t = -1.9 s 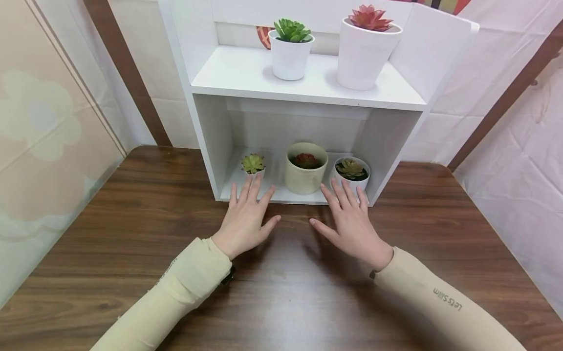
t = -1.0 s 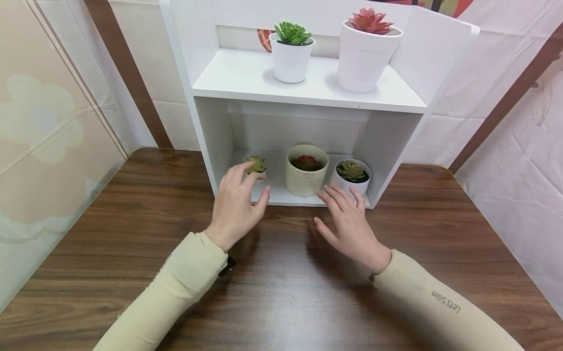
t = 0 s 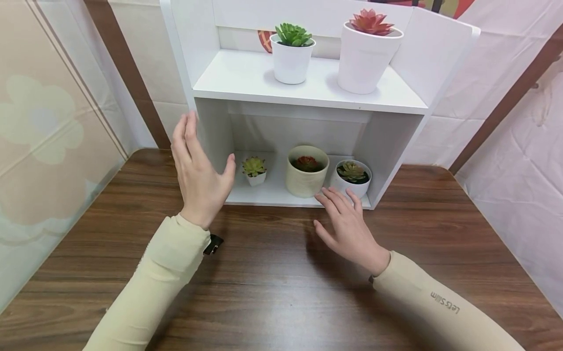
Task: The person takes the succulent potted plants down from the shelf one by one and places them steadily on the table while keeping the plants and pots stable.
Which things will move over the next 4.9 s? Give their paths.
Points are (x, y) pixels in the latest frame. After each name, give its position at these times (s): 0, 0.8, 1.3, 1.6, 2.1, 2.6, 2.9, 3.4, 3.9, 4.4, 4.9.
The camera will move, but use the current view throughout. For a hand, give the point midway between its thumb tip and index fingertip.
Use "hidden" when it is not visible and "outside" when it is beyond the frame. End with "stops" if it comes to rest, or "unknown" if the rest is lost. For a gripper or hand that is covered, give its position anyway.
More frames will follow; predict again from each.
left hand: (202, 134) (191, 122) (191, 124) (194, 126) (197, 131) stops

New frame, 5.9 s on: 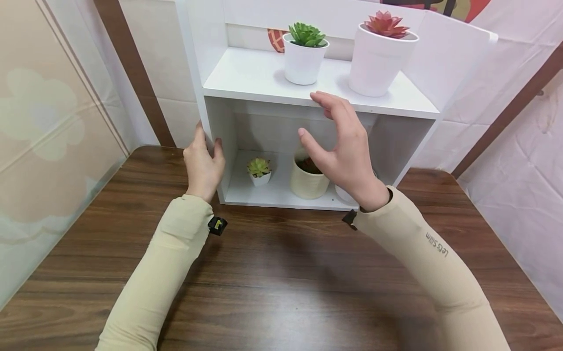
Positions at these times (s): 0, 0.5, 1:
right hand: (296, 113) (302, 93) (302, 81)

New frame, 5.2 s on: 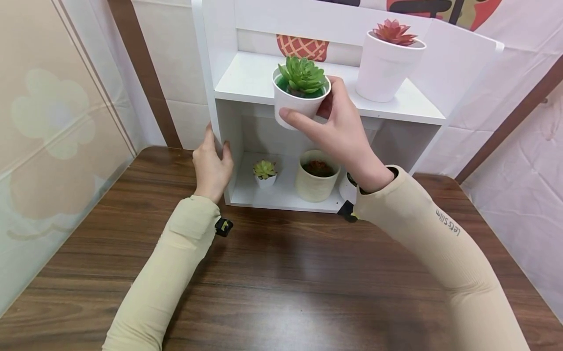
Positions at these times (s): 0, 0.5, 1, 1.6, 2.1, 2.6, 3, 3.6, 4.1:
green succulent in a white tapered pot: (300, 93) (298, 114) (298, 134) (303, 154) (302, 168) (300, 181) (298, 190) (294, 200) (290, 208)
right hand: (286, 97) (284, 120) (285, 140) (291, 160) (290, 175) (289, 185) (287, 194) (283, 203) (279, 211)

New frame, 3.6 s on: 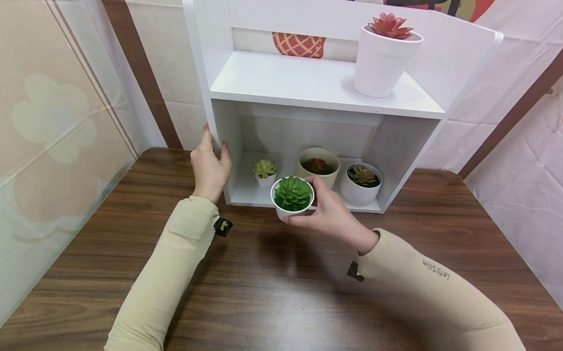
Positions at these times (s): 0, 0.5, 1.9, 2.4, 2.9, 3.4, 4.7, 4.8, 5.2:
green succulent in a white tapered pot: (292, 199) (288, 207) (283, 224) (283, 227) (283, 232) (283, 234) stops
right hand: (281, 202) (277, 210) (273, 227) (272, 230) (273, 234) stops

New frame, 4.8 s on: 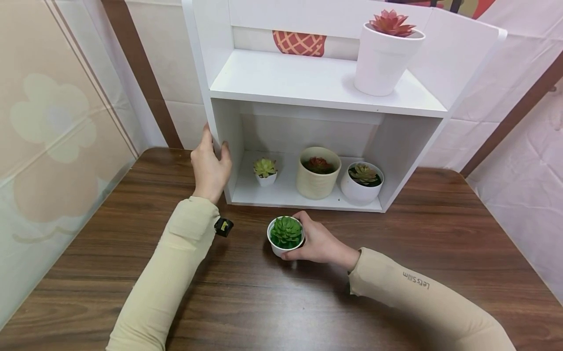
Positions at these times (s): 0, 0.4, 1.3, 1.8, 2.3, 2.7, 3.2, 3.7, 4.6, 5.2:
right hand: (275, 239) (274, 238) (275, 228) (276, 223) (279, 216) (282, 211) (287, 203) (291, 193) (306, 173) (323, 157)

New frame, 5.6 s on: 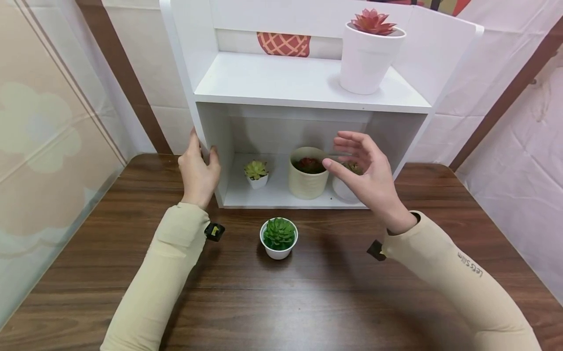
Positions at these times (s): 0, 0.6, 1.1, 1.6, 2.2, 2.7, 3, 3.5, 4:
right hand: (321, 149) (336, 136) (351, 116) (360, 100) (372, 77) (370, 70) (370, 64) (363, 59) (355, 59)

